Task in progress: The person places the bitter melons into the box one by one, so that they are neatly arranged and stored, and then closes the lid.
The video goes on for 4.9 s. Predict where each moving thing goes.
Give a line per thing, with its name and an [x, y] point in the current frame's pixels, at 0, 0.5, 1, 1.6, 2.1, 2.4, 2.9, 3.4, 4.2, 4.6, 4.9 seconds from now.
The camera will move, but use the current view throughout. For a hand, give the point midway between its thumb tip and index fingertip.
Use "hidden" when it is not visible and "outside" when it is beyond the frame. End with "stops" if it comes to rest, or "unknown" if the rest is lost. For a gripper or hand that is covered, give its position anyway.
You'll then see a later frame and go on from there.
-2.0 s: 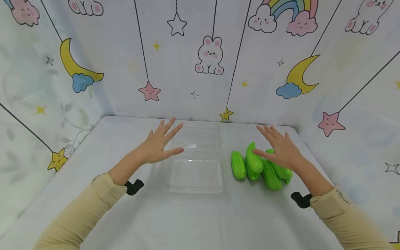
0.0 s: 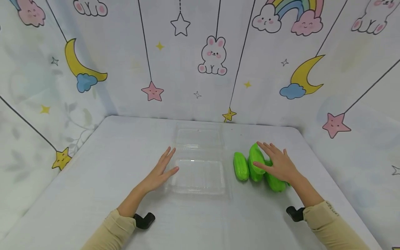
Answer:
green bitter melon with pointed tip: [257, 160] [257, 160] [257, 160] [257, 160] [257, 158] [258, 156] [259, 153] [257, 151] [249, 149] [244, 152] [240, 153]
right hand: [258, 154] [257, 155] [255, 157] [255, 158] [255, 157] [256, 156] [257, 153] [255, 151] [246, 151] [242, 152] [238, 153]

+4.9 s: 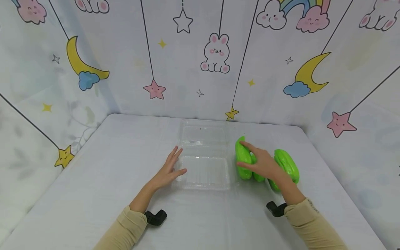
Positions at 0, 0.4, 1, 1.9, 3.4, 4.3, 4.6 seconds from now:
green bitter melon with pointed tip: [242, 152] [238, 152] [230, 153] [220, 158] [210, 162] [201, 166] [198, 167]
right hand: [240, 153] [235, 153] [226, 154] [217, 158] [206, 163] [196, 167] [193, 167]

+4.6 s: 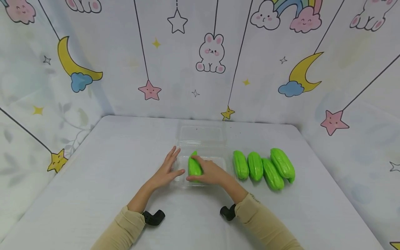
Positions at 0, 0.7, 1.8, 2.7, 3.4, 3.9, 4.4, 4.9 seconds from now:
green bitter melon with pointed tip: [195, 167] [187, 167] [182, 167] stops
right hand: [190, 168] [186, 168] [180, 169] unknown

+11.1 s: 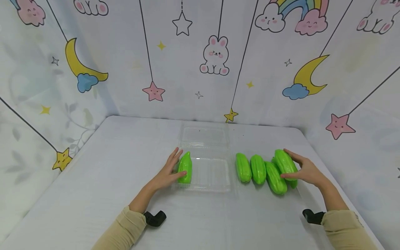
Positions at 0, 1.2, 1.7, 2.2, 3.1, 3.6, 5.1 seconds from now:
plump green bitter melon: [286, 165] [279, 160] [273, 158] [265, 157] [250, 156] [241, 156] [220, 160]
right hand: [285, 163] [278, 157] [272, 156] [263, 155] [248, 153] [239, 154] [217, 158]

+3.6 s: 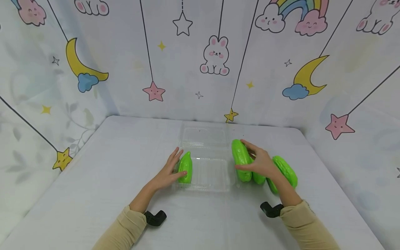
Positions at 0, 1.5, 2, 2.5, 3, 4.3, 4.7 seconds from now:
plump green bitter melon: [241, 156] [220, 160] [214, 161] [209, 164] [205, 166] [199, 169] [199, 170]
right hand: [239, 153] [217, 157] [212, 158] [206, 161] [202, 162] [195, 167] [195, 168]

